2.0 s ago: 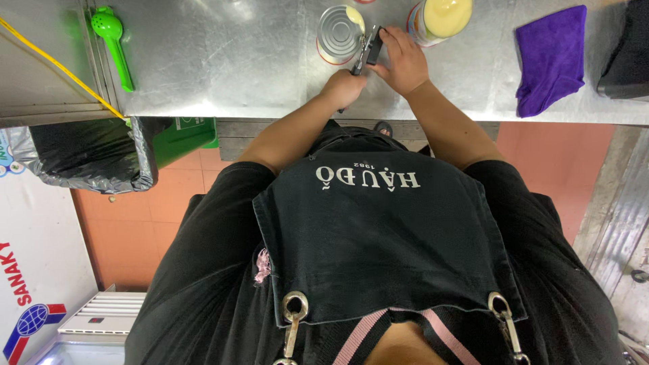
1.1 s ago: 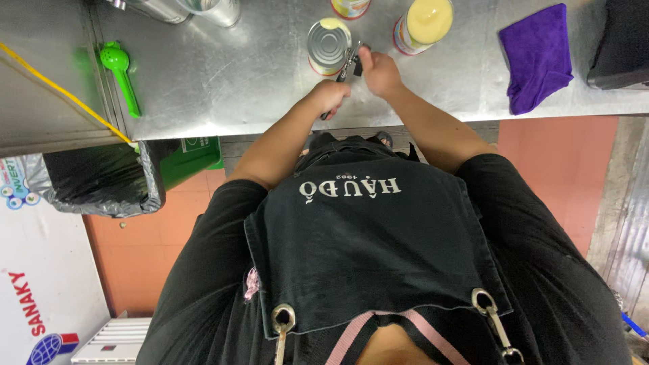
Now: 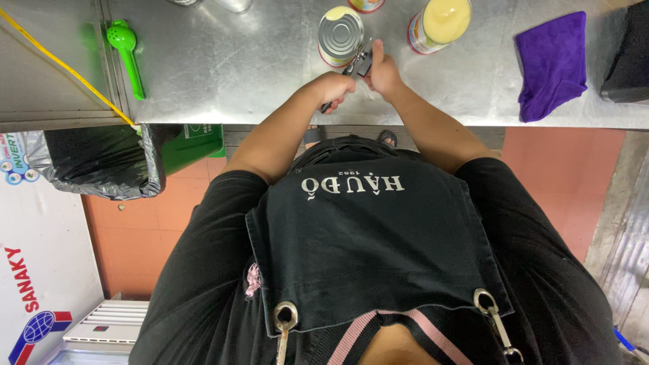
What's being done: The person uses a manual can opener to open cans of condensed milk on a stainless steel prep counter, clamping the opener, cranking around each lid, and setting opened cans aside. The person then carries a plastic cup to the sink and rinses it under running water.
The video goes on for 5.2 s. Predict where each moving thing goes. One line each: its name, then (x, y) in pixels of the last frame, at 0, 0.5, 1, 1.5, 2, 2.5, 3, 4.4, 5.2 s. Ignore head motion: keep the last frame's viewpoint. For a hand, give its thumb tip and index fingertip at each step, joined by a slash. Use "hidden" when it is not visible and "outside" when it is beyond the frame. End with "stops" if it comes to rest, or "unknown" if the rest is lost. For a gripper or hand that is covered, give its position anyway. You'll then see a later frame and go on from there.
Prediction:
black-handled can opener: (352, 69) (355, 69) (356, 70) (361, 80) (370, 76) (364, 71) (356, 68) (357, 70) (356, 74)
condensed milk can: (341, 38) (344, 40) (345, 39) (349, 46) (352, 46) (344, 46) (339, 43) (344, 39) (347, 39)
round metal can lid: (341, 31) (345, 34) (345, 33) (350, 41) (353, 41) (344, 42) (339, 37) (345, 33) (348, 32)
left hand: (352, 88)/(344, 95) (356, 89)/(346, 97) (355, 90)/(343, 99) (354, 81)/(363, 97) (367, 71)/(379, 80) (371, 85)/(359, 92) (359, 85)/(352, 94) (356, 91)/(346, 101) (354, 93)/(342, 102)
right hand: (365, 48)/(368, 61) (364, 75)/(379, 50) (373, 64)/(389, 45) (381, 69)/(384, 54) (383, 64)/(389, 52) (374, 63)/(380, 48) (370, 49)/(378, 53) (369, 75)/(383, 48) (365, 75)/(382, 53)

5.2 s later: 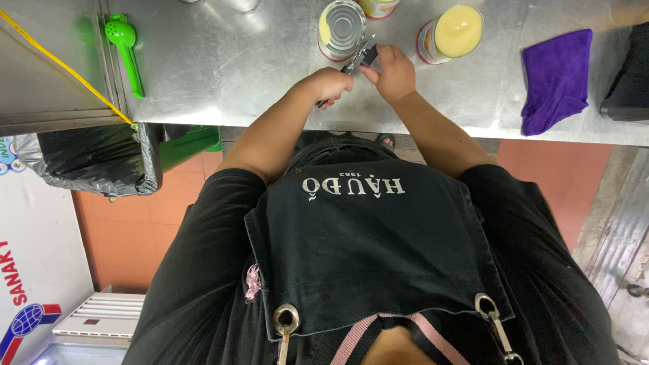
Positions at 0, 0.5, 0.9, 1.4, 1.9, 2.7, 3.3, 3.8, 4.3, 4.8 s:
black-handled can opener: (351, 67) (350, 67) (346, 69) (343, 65) (337, 67) (337, 69) (341, 69) (357, 70) (362, 58) (379, 76)
round metal can lid: (343, 24) (342, 26) (342, 27) (338, 21) (334, 26) (336, 27) (336, 29) (331, 31) stops
left hand: (349, 87)/(337, 96) (349, 86)/(339, 93) (346, 90)/(335, 97) (344, 84)/(335, 90) (337, 87)/(330, 89) (333, 89)/(325, 90) (343, 87)/(335, 88) (350, 70)/(365, 79) (357, 63)/(373, 62) (378, 99)/(391, 83)
right hand: (360, 68)/(377, 46) (366, 62)/(387, 40) (359, 63)/(374, 58) (358, 63)/(381, 35) (352, 48)/(354, 61) (363, 48)/(344, 73) (362, 65)/(367, 56) (360, 66)/(365, 63) (360, 67)/(363, 50) (389, 78)/(387, 68)

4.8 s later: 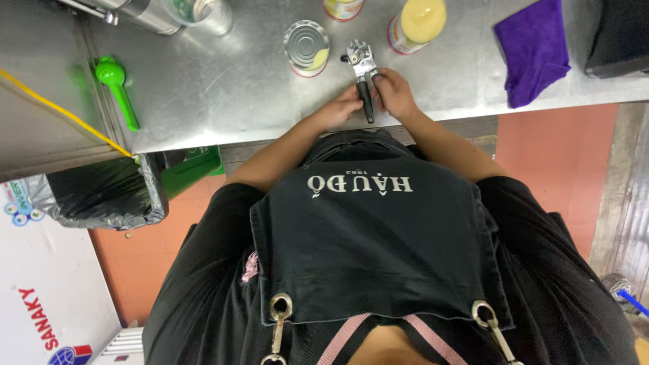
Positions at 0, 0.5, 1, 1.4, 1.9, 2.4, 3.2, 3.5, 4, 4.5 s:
black-handled can opener: (363, 78) (459, 76) (481, 33) stops
condensed milk can: (307, 49) (307, 49) (312, 48) (321, 59) (324, 58) (330, 55) (322, 47) stops
round metal can lid: (306, 45) (306, 45) (313, 42) (321, 49) (325, 49) (330, 41) (347, 32) (352, 24) (352, 16) outside
left hand: (368, 101)/(379, 84) (320, 107)/(315, 105) (312, 69)/(308, 37) (327, 86)/(324, 43) (326, 88)/(326, 45) (327, 86)/(325, 45) (280, 116)/(272, 93) (266, 135)/(256, 119) (280, 160)/(271, 151) (275, 155)/(268, 143)
right hand: (376, 80)/(373, 71) (442, 90)/(459, 84) (342, 65)/(337, 41) (337, 75)/(345, 33) (343, 76)/(346, 36) (347, 39)/(350, 39) (385, 20)/(385, 20) (380, 12)/(381, 15) (373, 1)/(373, 2) outside

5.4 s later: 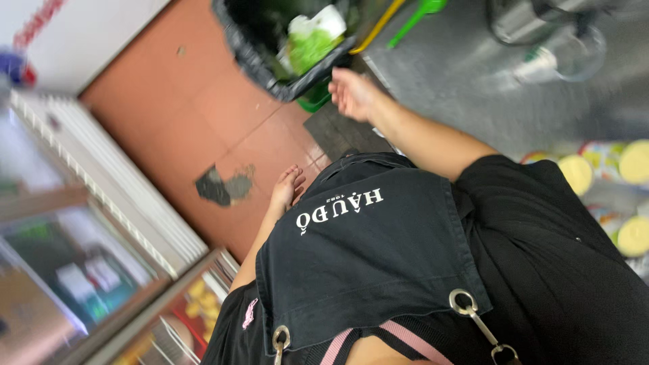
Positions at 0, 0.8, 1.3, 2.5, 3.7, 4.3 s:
left hand: (295, 170)/(297, 166) (487, 201)/(489, 200) outside outside outside outside
right hand: (331, 65)/(330, 76) (518, 341)/(513, 321) outside outside/(518, 358) outside outside

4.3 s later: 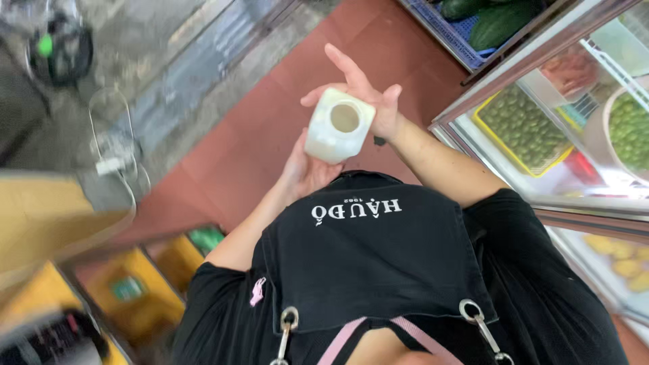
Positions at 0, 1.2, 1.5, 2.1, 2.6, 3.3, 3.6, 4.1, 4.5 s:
square white plastic bottle: (338, 126) outside outside outside outside outside outside outside outside
left hand: (305, 125)/(341, 124) outside outside outside outside outside outside outside outside
right hand: (406, 91)/(333, 45) outside outside outside outside outside outside outside outside

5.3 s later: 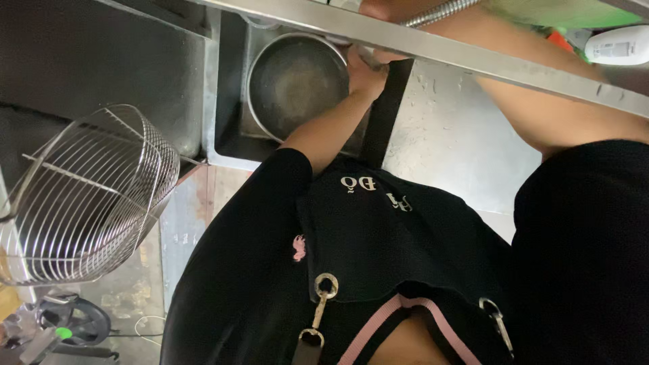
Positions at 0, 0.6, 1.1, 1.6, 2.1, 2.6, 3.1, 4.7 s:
clear plastic cup: (261, 20) (261, 20) (261, 20) (254, 18) (252, 16) (243, 72) (288, 107) (358, 142)
red-handled spatula: (283, 31) (283, 31) (283, 31) (267, 14) (270, 8) (249, 89) (347, 118) hidden
left hand: (390, 58)/(355, 32) (364, 78)/(330, 48) (338, 68)/(302, 46) (258, 0)/(270, 12) outside (255, 61)/(234, 24) (276, 88)/(269, 59) (306, 107)/(306, 72)
right hand: (369, 32)/(364, 25) (370, 59)/(359, 36) (374, 60)/(354, 33) (408, 119)/(412, 67) (348, 154)/(337, 123) (291, 63)/(285, 51) (361, 104)/(361, 91) outside

